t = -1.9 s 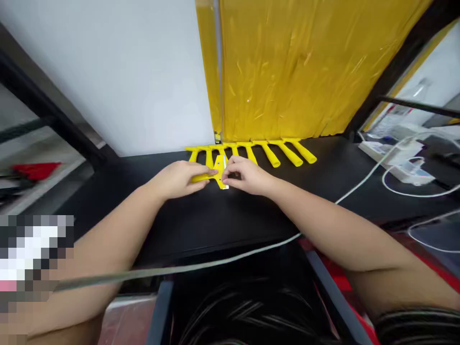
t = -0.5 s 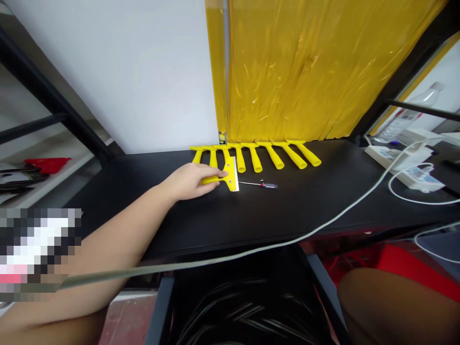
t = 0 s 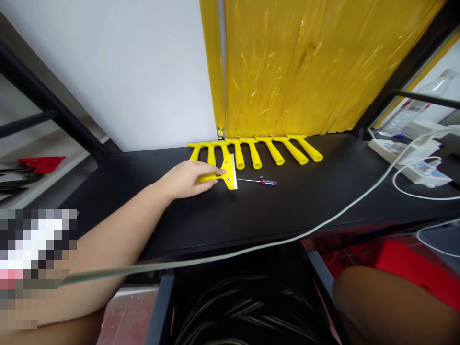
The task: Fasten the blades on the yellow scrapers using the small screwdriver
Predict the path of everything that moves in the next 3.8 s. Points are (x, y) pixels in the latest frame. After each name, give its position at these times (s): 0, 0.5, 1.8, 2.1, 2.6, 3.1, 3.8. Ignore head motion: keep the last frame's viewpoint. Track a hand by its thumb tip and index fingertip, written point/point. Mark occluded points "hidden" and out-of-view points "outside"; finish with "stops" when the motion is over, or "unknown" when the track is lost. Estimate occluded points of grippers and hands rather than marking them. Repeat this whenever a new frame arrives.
yellow scraper: (221, 174) (220, 175) (220, 175) (223, 174) (224, 171) (210, 177) (206, 175)
tiny metal screw: (262, 177) (262, 177) hidden hidden hidden (243, 161) (235, 158)
left hand: (216, 183)/(224, 174) (215, 183)/(224, 174) (215, 183)/(224, 175) (216, 182)/(226, 173) (221, 179)/(230, 166) (222, 175)/(228, 162) (219, 162)/(215, 152)

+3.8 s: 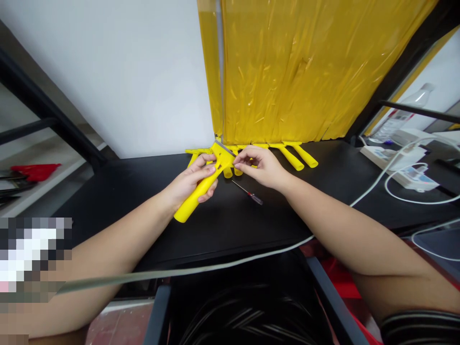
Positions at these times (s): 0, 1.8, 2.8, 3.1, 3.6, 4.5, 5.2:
small screwdriver: (249, 194) (249, 194) (258, 169) (254, 161) (252, 159) (248, 164) (248, 165)
left hand: (218, 169)/(214, 160) (210, 166)/(207, 156) (208, 165)/(206, 156) (210, 166)/(207, 157) (210, 165)/(206, 157) (213, 165)/(208, 158) (214, 166)/(208, 159)
right hand: (235, 167)/(235, 166) (276, 223)/(273, 220) (261, 167)/(262, 172) (257, 163)/(259, 162) (254, 163)/(255, 162) (247, 168)/(250, 165) (246, 164)/(250, 171)

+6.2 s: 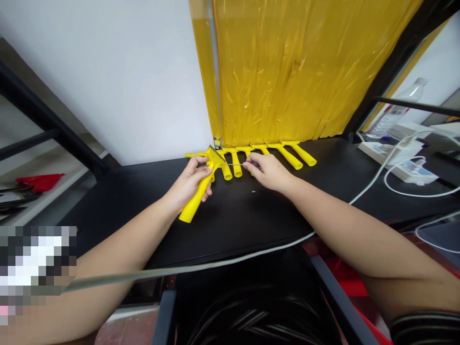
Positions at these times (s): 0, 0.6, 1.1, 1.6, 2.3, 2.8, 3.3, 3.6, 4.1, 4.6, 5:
yellow scraper: (202, 186) (205, 187) (201, 186) (199, 181) (204, 189) (212, 195) (213, 199) (205, 191) (202, 188) stops
small screwdriver: (244, 165) (244, 167) (241, 169) (253, 187) (252, 175) (241, 170) (240, 169) (246, 164) (241, 168) stops
left hand: (214, 170)/(209, 163) (218, 173)/(213, 166) (215, 172)/(210, 163) (211, 167)/(205, 159) (217, 173)/(215, 167) (229, 183)/(226, 176) (232, 183)/(228, 177) (221, 174)/(216, 167) (215, 173)/(210, 166) stops
right hand: (243, 165)/(250, 170) (242, 168)/(246, 174) (241, 170)/(241, 176) (253, 195)/(252, 193) (248, 183)/(245, 180) (235, 177)/(235, 176) (231, 178)/(239, 170) (241, 172)/(247, 164) (240, 172)/(242, 170) (239, 171)/(241, 170) (236, 176)/(242, 171)

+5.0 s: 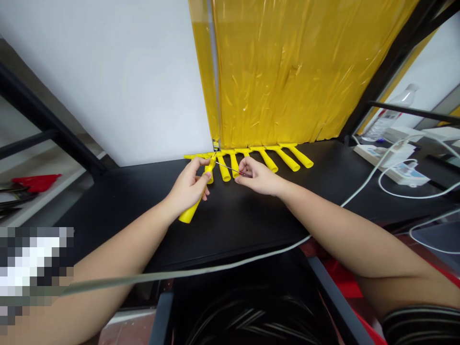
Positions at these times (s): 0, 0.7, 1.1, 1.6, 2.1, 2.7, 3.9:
yellow scraper: (201, 190) (199, 189) (199, 189) (200, 190) (201, 188) (168, 166) (175, 169)
small screwdriver: (238, 172) (240, 166) (240, 165) (241, 165) (240, 166) (249, 162) (259, 152)
left hand: (213, 174)/(212, 167) (211, 173)/(209, 165) (210, 172)/(209, 165) (211, 172)/(209, 166) (213, 174)/(209, 166) (177, 160)/(167, 150) (176, 169)/(176, 164)
right hand: (235, 177)/(240, 172) (238, 164)/(243, 172) (240, 163)/(244, 173) (241, 160)/(245, 173) (235, 162)/(248, 174) (243, 159)/(247, 166) (256, 150)/(255, 156)

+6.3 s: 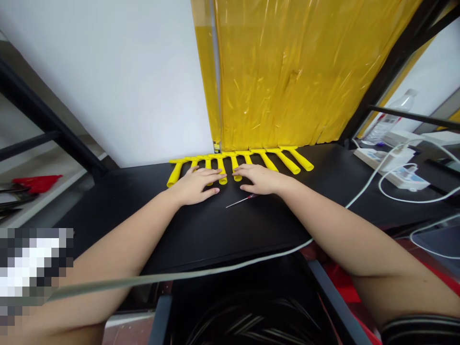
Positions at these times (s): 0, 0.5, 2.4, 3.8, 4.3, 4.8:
yellow scraper: (301, 159) (301, 159) (301, 159) hidden (302, 163) (283, 159)
left hand: (220, 190)/(227, 176) (216, 186)/(219, 170) (157, 173)/(157, 170) (159, 172)/(158, 170) (160, 173)/(159, 170) (174, 160)/(176, 157)
right hand: (242, 187)/(232, 178) (245, 183)/(236, 170) (317, 149)/(318, 150) unknown

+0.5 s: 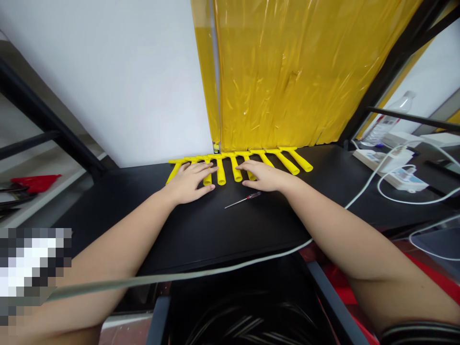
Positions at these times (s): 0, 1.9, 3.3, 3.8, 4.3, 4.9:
yellow scraper: (300, 160) (300, 160) hidden (301, 163) (281, 158) (214, 187)
left hand: (214, 186)/(218, 170) (156, 173)/(156, 170) (158, 172)/(157, 170) (159, 173)/(158, 170) (173, 160)/(175, 157) (221, 196)/(224, 175)
right hand: (244, 183)/(235, 170) (316, 149)/(317, 150) unknown

